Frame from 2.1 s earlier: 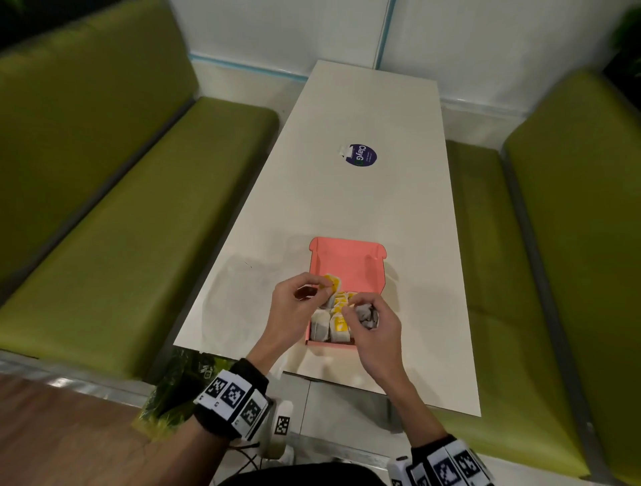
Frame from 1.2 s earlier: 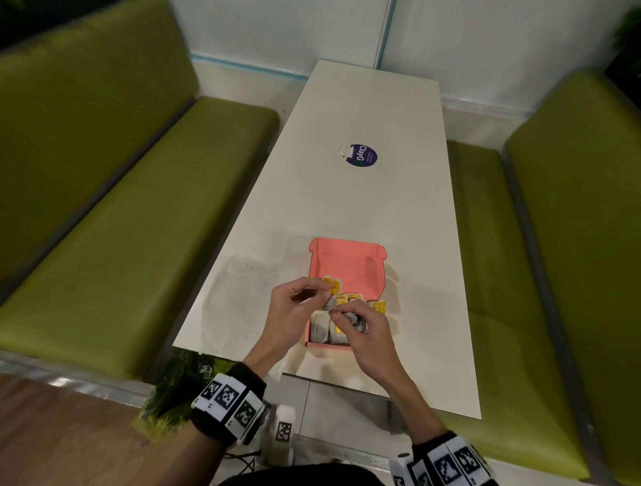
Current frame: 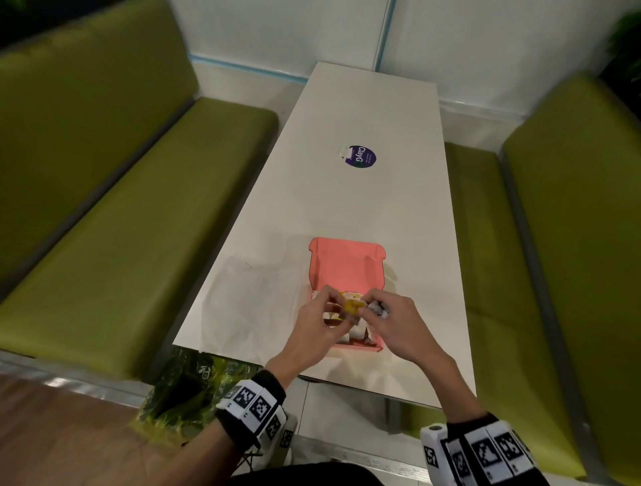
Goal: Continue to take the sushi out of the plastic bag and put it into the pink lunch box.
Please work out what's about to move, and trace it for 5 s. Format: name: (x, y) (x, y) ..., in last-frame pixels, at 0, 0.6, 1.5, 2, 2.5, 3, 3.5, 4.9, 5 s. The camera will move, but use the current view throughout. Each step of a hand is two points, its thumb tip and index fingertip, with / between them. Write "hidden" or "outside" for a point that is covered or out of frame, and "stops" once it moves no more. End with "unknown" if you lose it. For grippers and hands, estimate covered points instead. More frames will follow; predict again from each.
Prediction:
bunch of small wrapped sushi packets: (378, 309) (370, 322) (368, 342) (373, 330) (375, 333) (380, 316) (370, 324) (372, 344) hidden
white sushi packet with yellow label: (352, 306) (354, 320) (355, 330) (356, 334) (357, 339) (357, 339) (357, 339) hidden hidden
white sushi packet with yellow label: hidden hidden hidden (350, 330) (354, 311) (353, 308) (348, 309) (357, 336) (357, 334)
left hand: (356, 319)/(345, 307) (359, 355)/(361, 340) (355, 366)/(354, 357) (364, 326)/(371, 309) (345, 309)/(342, 310) (347, 330)/(341, 328) (345, 303)/(348, 304) (360, 367)/(364, 356) (361, 368)/(362, 358)
right hand: (361, 309)/(363, 313) (362, 321)/(361, 320) (357, 340)/(353, 337) (375, 300)/(355, 307) (370, 306)/(359, 311) (359, 305)/(359, 311) (346, 318)/(346, 321) (358, 344)/(360, 349) (360, 340)/(364, 341)

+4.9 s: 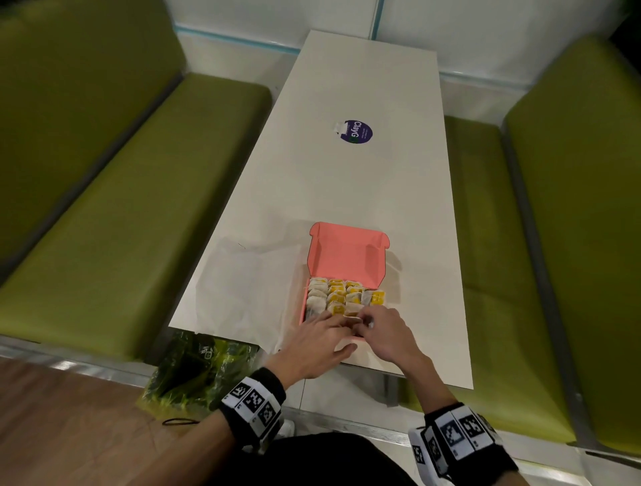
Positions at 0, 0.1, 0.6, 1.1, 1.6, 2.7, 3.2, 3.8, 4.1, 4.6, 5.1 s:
bunch of small wrapped sushi packets: (368, 322) hidden hidden hidden (368, 305) (369, 309) (372, 310) (368, 287) (370, 281) (370, 286) (371, 289)
white sushi packet with yellow label: hidden hidden hidden hidden hidden (353, 287) (341, 278) (341, 277) (338, 280) (338, 273) (334, 276)
left hand: (355, 344)/(359, 334) (356, 345)/(357, 336) (356, 343)/(353, 336) (356, 337)/(355, 333) (363, 310)/(371, 295) (351, 283)/(350, 281) (336, 265)/(332, 271) (334, 271)/(337, 276) (341, 278)/(345, 263) (337, 267)/(329, 253) (320, 276)/(333, 275)
right hand: (353, 322)/(355, 326) (356, 318)/(359, 319) (357, 318)/(349, 323) (355, 308)/(352, 323) (368, 282)/(355, 280) (356, 289)/(355, 290) (365, 287)/(362, 290) (345, 273)/(344, 272) (345, 277)/(338, 274) (347, 275)/(345, 279) (345, 281)/(344, 286)

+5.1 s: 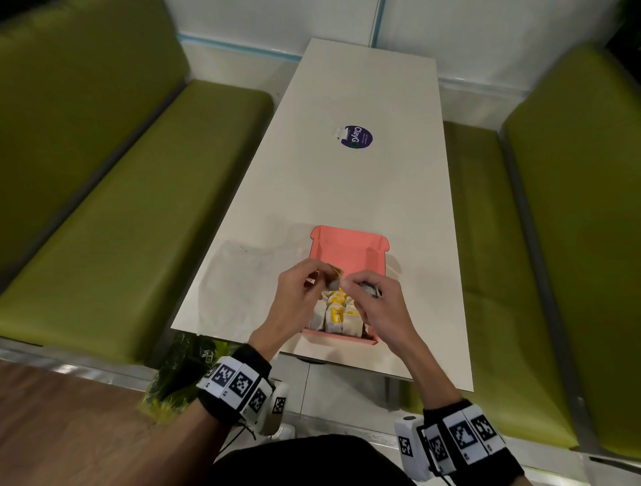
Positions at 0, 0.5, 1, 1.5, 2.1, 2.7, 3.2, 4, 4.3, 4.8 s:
bunch of small wrapped sushi packets: (371, 291) (359, 300) (354, 314) (370, 285) (386, 280) (361, 305) (353, 310) (362, 306) (366, 305) (371, 307)
white sushi packet with yellow label: (335, 278) (331, 270) (330, 269) (338, 283) (353, 284) (338, 307) (336, 314) (334, 318) hidden hidden
left hand: (321, 278)/(333, 277) (321, 272)/(332, 270) (327, 268)/(331, 268) (346, 286)/(331, 278) (352, 297)/(352, 286) (321, 316)/(316, 318) (336, 342)/(335, 331) (335, 341)/(334, 333) (352, 317)/(352, 297) (362, 327)/(366, 323)
right hand: (345, 282)/(344, 288) (334, 292)/(326, 289) (333, 306)/(327, 283) (347, 278)/(346, 281) (362, 277)/(362, 281) (342, 303)/(342, 309) (339, 308)/(340, 314) (340, 315)/(334, 325) (364, 282)/(358, 279) (367, 289)/(366, 290)

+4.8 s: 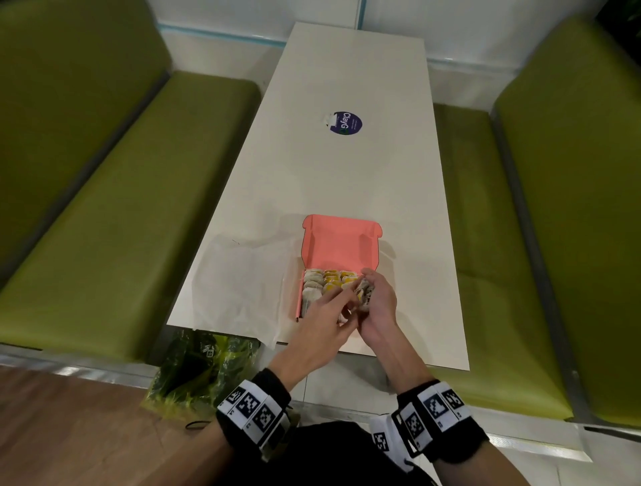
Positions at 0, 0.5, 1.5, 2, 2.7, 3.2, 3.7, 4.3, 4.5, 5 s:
bunch of small wrapped sushi packets: (366, 293) (366, 292) (368, 290) (365, 287) (359, 295) (354, 301) (363, 298) (368, 295) (369, 290) (371, 276)
white sushi packet with yellow label: (334, 292) (335, 279) (339, 276) (343, 271) (344, 266) (347, 263) (339, 277) (342, 284) (338, 287) (339, 282)
left hand: (357, 313)/(360, 309) (329, 298)/(334, 292) (327, 275)/(326, 272) (330, 277)/(329, 267) (331, 291)/(332, 285) (336, 294)/(339, 294) (333, 273)/(334, 277) (336, 290)/(337, 289) (333, 291)/(335, 292) (338, 286)/(338, 291)
right hand: (360, 275)/(360, 276) (340, 271)/(340, 283) (342, 283)/(345, 290) (343, 279)/(341, 287) (344, 277)/(344, 286) (345, 274)/(345, 284) (338, 290)/(335, 295) (343, 290)/(344, 297) (344, 285)/(344, 284) (344, 276)/(342, 279)

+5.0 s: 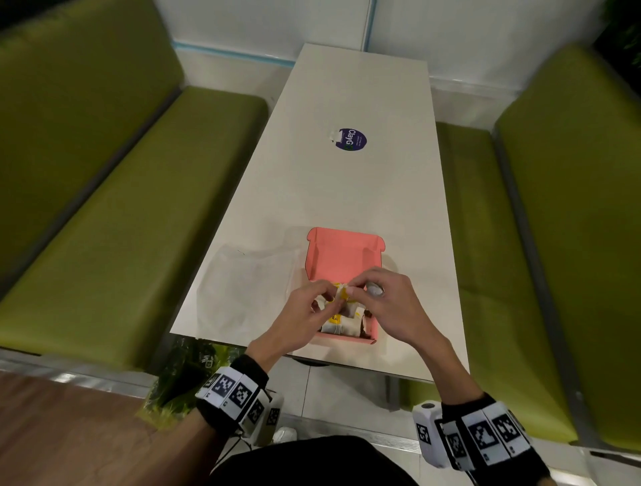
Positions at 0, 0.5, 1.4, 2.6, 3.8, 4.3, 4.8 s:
bunch of small wrapped sushi packets: (375, 290) (383, 290) (395, 307) (382, 299) (365, 300) (373, 290) (368, 294)
white sushi packet with yellow label: (343, 295) (357, 296) (374, 311) hidden hidden hidden hidden
white sushi packet with yellow label: hidden hidden hidden (351, 304) (334, 285) (340, 285) (336, 280)
left hand: (341, 299)/(341, 303) (349, 302)/(350, 302) (364, 331)/(366, 318) (361, 300)/(363, 291) (325, 278)/(328, 280) (336, 281)/(335, 279) (338, 282)/(336, 272)
right hand: (348, 289)/(346, 291) (361, 288)/(361, 293) (380, 308)/(383, 308) (386, 278)/(372, 277) (342, 290)/(340, 285) (352, 282)/(351, 279) (348, 283)/(342, 286)

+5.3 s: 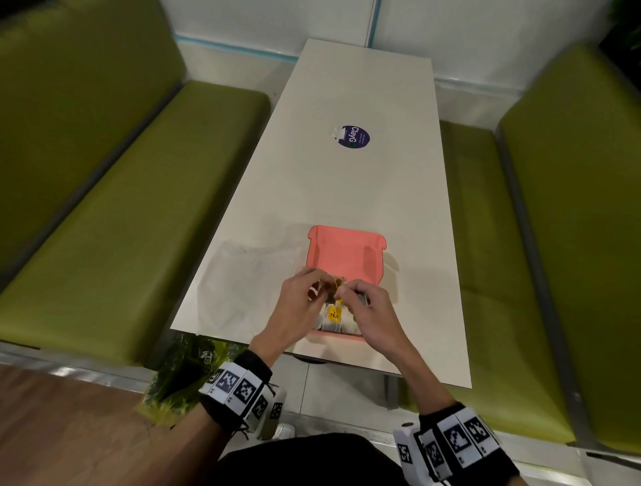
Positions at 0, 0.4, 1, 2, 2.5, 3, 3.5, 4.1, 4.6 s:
bunch of small wrapped sushi packets: (363, 300) (358, 304) (352, 310) (369, 283) (381, 280) (387, 301) (383, 315) hidden hidden
white sushi packet with yellow label: (339, 286) (329, 274) (330, 272) (334, 288) (341, 287) (369, 302) (364, 319) (373, 319) (371, 321)
left hand: (326, 290)/(337, 288) (321, 276)/(328, 273) (320, 275)/(328, 272) (340, 289)/(331, 274) (342, 294)/(345, 294) (348, 322)/(346, 307) (356, 341)/(354, 327) (369, 348)/(368, 329) (366, 351)/(363, 334)
right hand: (341, 289)/(335, 299) (347, 292)/(337, 292) (336, 293)/(323, 293) (339, 281)/(342, 285) (351, 281)/(353, 284) (368, 300)/(372, 306) (367, 316)/(366, 312) (372, 321)/(379, 312) (372, 324)/(370, 320)

